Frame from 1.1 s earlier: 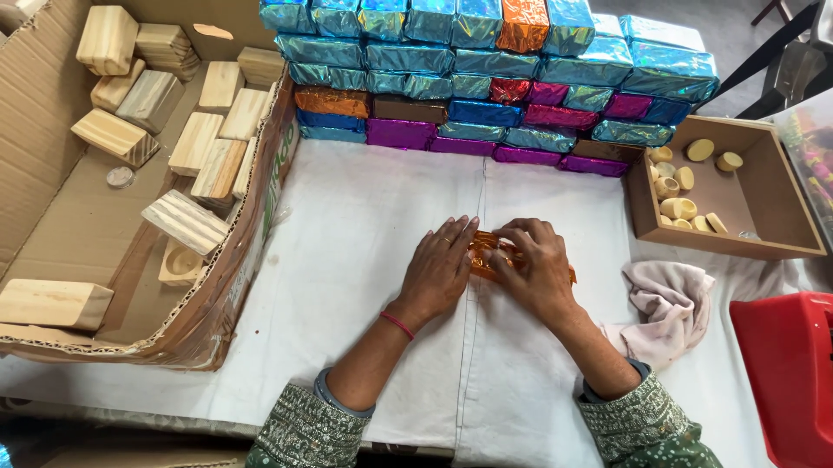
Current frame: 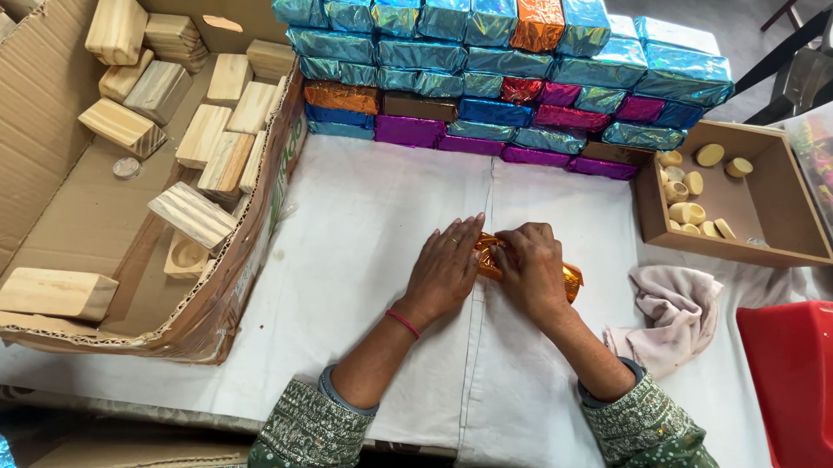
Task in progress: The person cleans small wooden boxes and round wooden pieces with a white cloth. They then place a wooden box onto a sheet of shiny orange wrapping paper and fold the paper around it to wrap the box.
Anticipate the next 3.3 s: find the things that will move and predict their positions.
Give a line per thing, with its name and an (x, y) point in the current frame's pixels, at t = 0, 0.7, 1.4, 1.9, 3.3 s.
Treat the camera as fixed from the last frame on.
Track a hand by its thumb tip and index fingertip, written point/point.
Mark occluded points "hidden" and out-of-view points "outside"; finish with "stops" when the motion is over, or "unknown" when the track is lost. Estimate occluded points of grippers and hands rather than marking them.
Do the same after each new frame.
left hand: (477, 253)/(481, 216) (482, 246)/(492, 223) (485, 250)/(492, 230) (481, 257)/(489, 243) (484, 264)/(495, 251)
right hand: (494, 248)/(501, 239) (500, 246)/(510, 240) (504, 279)/(496, 258) (505, 275)/(502, 257) (507, 276)/(506, 257)

